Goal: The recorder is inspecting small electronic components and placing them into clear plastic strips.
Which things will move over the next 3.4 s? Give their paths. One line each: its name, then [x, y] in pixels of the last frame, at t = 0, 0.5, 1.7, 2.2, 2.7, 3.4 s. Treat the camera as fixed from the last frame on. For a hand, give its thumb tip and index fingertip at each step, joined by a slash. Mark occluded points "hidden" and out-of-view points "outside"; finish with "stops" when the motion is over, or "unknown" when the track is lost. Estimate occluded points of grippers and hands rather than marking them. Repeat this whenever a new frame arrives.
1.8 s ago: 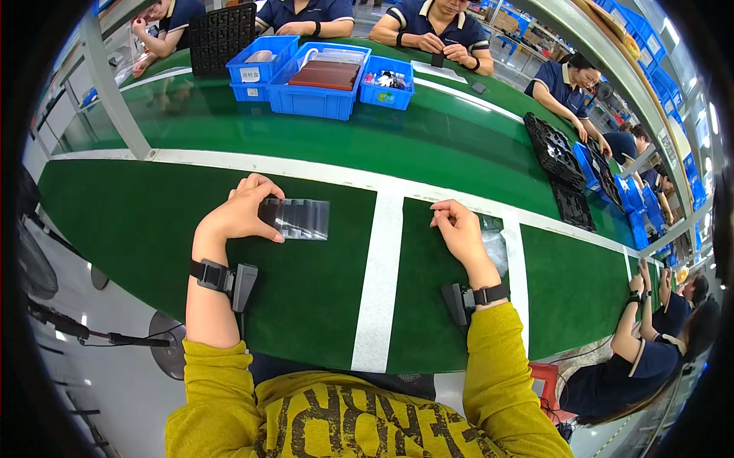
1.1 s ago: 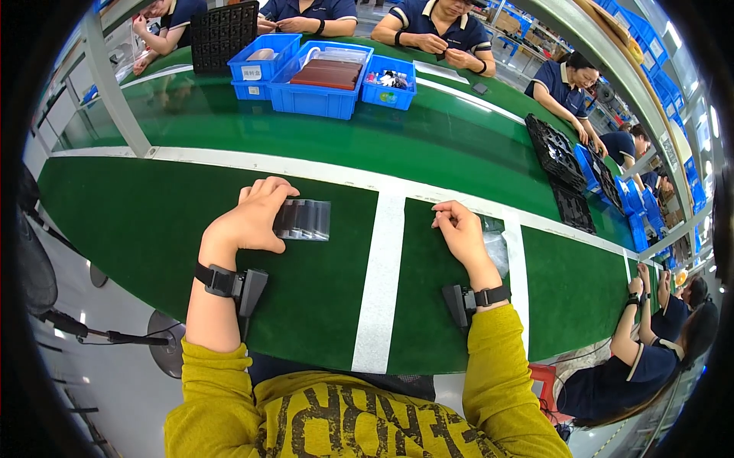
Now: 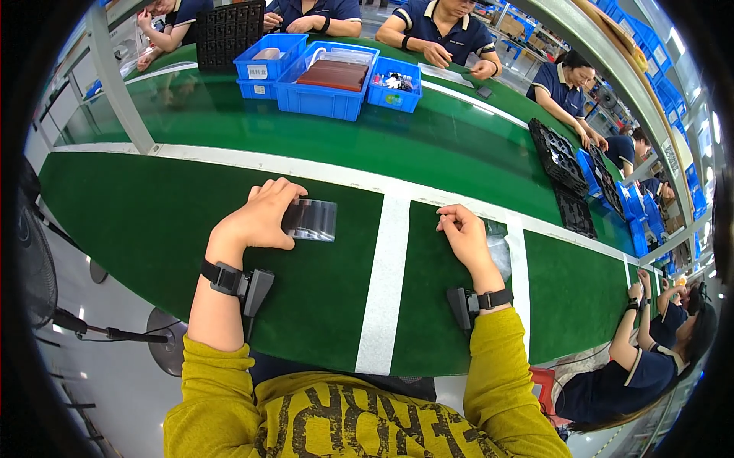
left hand: [285, 241]/[302, 196] [285, 239]/[302, 196] [276, 186]/[284, 190] stops

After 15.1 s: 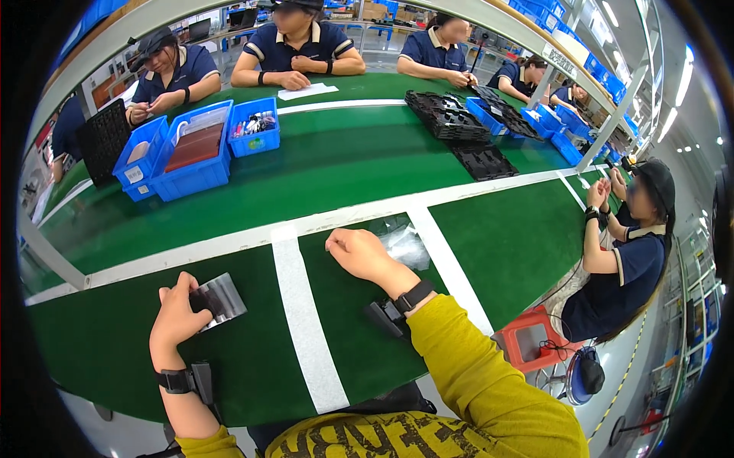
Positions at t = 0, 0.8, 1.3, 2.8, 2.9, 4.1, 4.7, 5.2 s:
clear plastic sheet with black strips: [213, 302] [210, 309] [264, 292] [291, 271] [290, 271] [272, 282] [267, 278] [262, 276]
left hand: [201, 315]/[191, 292] [199, 319]/[191, 306] [245, 300]/[242, 291] [267, 283]/[263, 267] [267, 282]/[262, 265] [256, 289]/[253, 257] [248, 290]/[242, 255] [248, 290]/[242, 274]
right hand: [329, 243]/[332, 244] [330, 243]/[335, 246] [291, 303]/[278, 268] [305, 274]/[305, 260] [307, 273]/[307, 261] [297, 287]/[300, 282] [295, 286]/[294, 280] [293, 285]/[293, 280]

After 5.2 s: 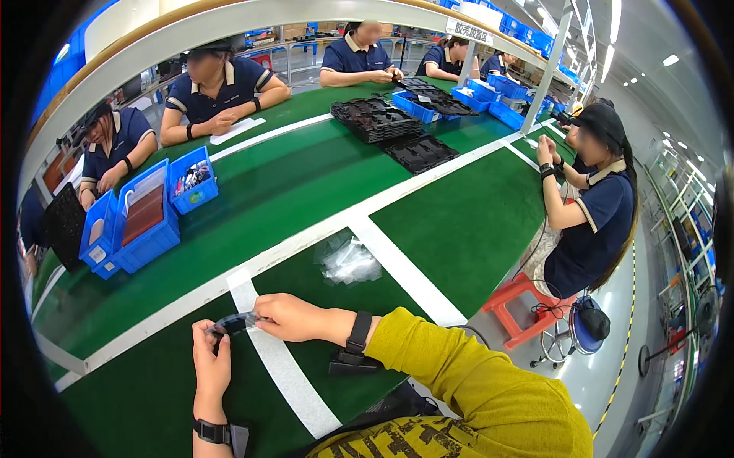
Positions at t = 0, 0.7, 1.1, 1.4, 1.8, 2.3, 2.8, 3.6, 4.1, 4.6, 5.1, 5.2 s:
clear plastic sheet with black strips: [233, 323] [244, 336] [242, 339] [242, 334] [234, 338] [237, 340] [220, 344] [202, 350] [208, 349] stops
left hand: [224, 339]/[214, 326] [240, 350]/[229, 349] [246, 350]/[241, 339] [246, 346]/[242, 338] [224, 355]/[220, 339] [231, 354]/[228, 346] [208, 353]/[201, 359] [191, 355]/[184, 351] [199, 354]/[183, 339] [176, 330]/[177, 335] [183, 332]/[181, 337] [183, 334]/[182, 338]
right hand: [260, 325]/[260, 320] [264, 332]/[260, 327] [268, 339]/[270, 334] [262, 338]/[261, 329] [262, 333]/[262, 326] [264, 332]/[261, 324] [260, 327]/[258, 319] [283, 278]/[283, 273] [293, 264]/[295, 261] [295, 269]/[295, 265] stops

